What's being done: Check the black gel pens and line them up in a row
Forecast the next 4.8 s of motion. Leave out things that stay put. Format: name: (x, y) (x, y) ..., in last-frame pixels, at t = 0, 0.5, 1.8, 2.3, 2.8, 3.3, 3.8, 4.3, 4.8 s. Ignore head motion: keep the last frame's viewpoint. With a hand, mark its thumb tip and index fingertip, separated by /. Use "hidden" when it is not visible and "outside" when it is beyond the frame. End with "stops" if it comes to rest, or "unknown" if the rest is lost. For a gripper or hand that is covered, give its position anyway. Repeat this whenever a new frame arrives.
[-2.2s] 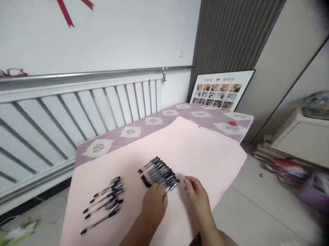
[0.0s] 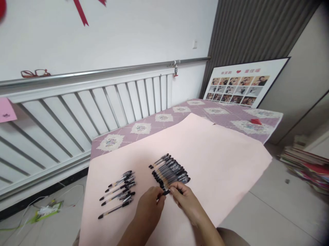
black gel pen: (160, 197) (159, 198) (156, 198) (152, 198) (130, 216) (121, 215) (119, 216) stops
clear pen cap with black clip: (179, 191) (179, 190) (180, 191) (171, 196) (164, 192) (146, 204) (145, 208) (140, 209) (137, 201)
left hand: (162, 197)/(163, 198) (161, 198)/(163, 197) (160, 199)/(164, 196) (162, 197)/(162, 196) (138, 213)/(140, 212) (130, 212)/(133, 210) (126, 211)/(133, 202) (125, 212)/(131, 207) (126, 212)/(130, 207)
right hand: (170, 186)/(171, 191) (170, 186)/(170, 190) (170, 190)/(170, 190) (163, 197)/(165, 197) (158, 188)/(156, 193) (143, 205)/(142, 206) (151, 208)/(148, 209) (147, 207)/(144, 210) (144, 200)/(141, 203)

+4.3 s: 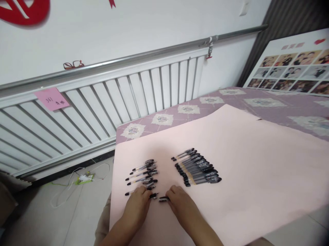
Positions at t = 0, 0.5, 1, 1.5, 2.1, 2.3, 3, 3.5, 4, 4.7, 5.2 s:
black gel pen: (204, 182) (204, 182) (204, 182) (204, 182) (204, 182) (204, 182) (204, 182) (203, 183) (203, 186) (195, 197) (193, 202)
clear pen cap with black clip: (163, 199) (160, 190) (157, 193) stops
clear pen cap with black clip: (216, 180) (216, 180) (216, 180) (216, 180) (216, 180) (216, 180) (216, 180) (216, 180) (219, 186) (207, 188) (230, 182)
left hand: (149, 198)/(154, 195) (150, 198)/(153, 195) (154, 200)/(155, 193) (154, 199)/(156, 194) (152, 197)/(155, 192) (151, 198)/(155, 191) (162, 200)/(167, 195) (200, 186)/(200, 186) (203, 189)/(202, 186) (201, 201)/(201, 200) (202, 200)/(203, 204)
right hand: (171, 198)/(167, 201) (168, 191)/(164, 193) (164, 193)/(160, 195) (164, 196)/(160, 192) (161, 195)/(161, 194) (162, 195)/(160, 193) (175, 188)/(171, 185) (232, 182)/(228, 179) (238, 184)/(232, 181) (209, 184)/(205, 185) (229, 178)/(225, 177)

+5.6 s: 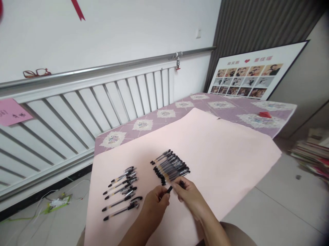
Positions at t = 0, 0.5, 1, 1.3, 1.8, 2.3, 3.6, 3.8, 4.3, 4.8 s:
black gel pen: (162, 196) (162, 197) (161, 196) (160, 197) (159, 196) (158, 196) (130, 212) (120, 220) stops
clear pen cap with black clip: (182, 184) (180, 185) (180, 184) (179, 185) (179, 186) (179, 186) (163, 193) (153, 203) (143, 208) (144, 206)
left hand: (167, 195)/(168, 197) (166, 193)/(169, 198) (164, 194)/(165, 199) (163, 194)/(165, 199) (162, 193)/(163, 199) (162, 193)/(163, 198) (135, 211)/(139, 207) (124, 220)/(131, 217) (125, 220)/(131, 216) (128, 216)/(133, 213)
right hand: (172, 182)/(175, 187) (172, 183)/(170, 182) (171, 182)/(169, 182) (169, 182)/(171, 188) (170, 183)/(169, 186) (169, 184)/(168, 183) (155, 194)/(155, 194) (148, 203)/(146, 204) (148, 207)/(143, 209) (148, 205)/(142, 203)

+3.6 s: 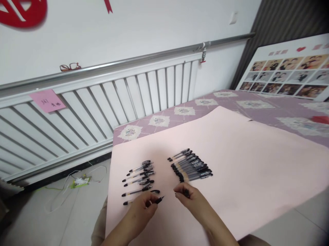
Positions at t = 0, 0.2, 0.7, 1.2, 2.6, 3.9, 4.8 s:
black gel pen: (150, 204) (140, 210) (138, 211) (139, 210) (140, 210) (142, 211) (138, 212)
clear pen cap with black clip: (186, 193) (173, 200) (162, 203) (164, 201) (161, 196) (159, 205) (150, 198)
left hand: (154, 204)/(158, 201) (144, 210)/(150, 209) (143, 210)/(149, 208) (147, 208)/(151, 206) (149, 209)/(154, 204) (144, 208)/(152, 203) (187, 185)/(189, 184)
right hand: (176, 192)/(175, 192) (168, 199)/(166, 200) (167, 203)/(161, 204) (166, 201)/(160, 198) (165, 199)/(160, 196) (162, 206)/(161, 205) (214, 179)/(211, 178)

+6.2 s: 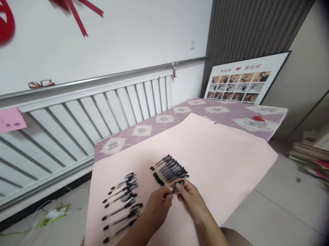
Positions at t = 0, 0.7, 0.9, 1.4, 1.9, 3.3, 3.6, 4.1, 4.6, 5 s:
black gel pen: (169, 193) (156, 205) (155, 207) (153, 208) (152, 209) outside (121, 243) stops
clear pen cap with black clip: (179, 184) (173, 192) (171, 192) (172, 194) (173, 196) (149, 222) (149, 222) (152, 208) (147, 219) (148, 207)
left hand: (169, 195)/(171, 200) (159, 206)/(161, 203) (159, 204)/(162, 208) (156, 207)/(158, 212) (154, 206)/(156, 213) (128, 240)/(132, 240) (131, 236)/(133, 236) (131, 235)/(135, 235) (132, 238)/(136, 238) (133, 237)/(137, 237)
right hand: (177, 181)/(175, 182) (163, 189)/(167, 195) (163, 192)/(164, 195) (162, 192)/(164, 197) (162, 194)/(162, 196) (148, 222)/(144, 224) (149, 222)/(145, 223) (153, 211)/(148, 209) (151, 219)/(146, 223) (147, 210)/(144, 206)

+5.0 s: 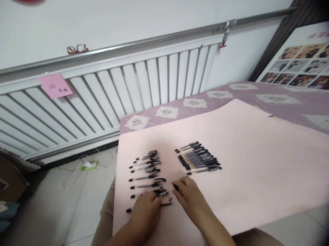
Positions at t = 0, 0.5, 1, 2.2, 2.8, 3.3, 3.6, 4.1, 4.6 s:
clear pen cap with black clip: (176, 187) (182, 190) (181, 191) (172, 196) (165, 199) (168, 197) stops
left hand: (158, 206)/(160, 206) (158, 206)/(160, 206) (162, 206)/(166, 201) (157, 208)/(161, 203) (155, 204)/(157, 204) (155, 205)/(158, 202) (167, 199)/(172, 197) (203, 175)/(203, 174) (203, 179)/(204, 179)
right hand: (175, 189)/(171, 185) (177, 191)/(176, 189) (180, 190)/(177, 191) (179, 196)/(173, 196) (173, 197)/(168, 200) (180, 193)/(174, 192) (194, 183)/(189, 184) (231, 176)/(227, 174) (236, 176)/(233, 172)

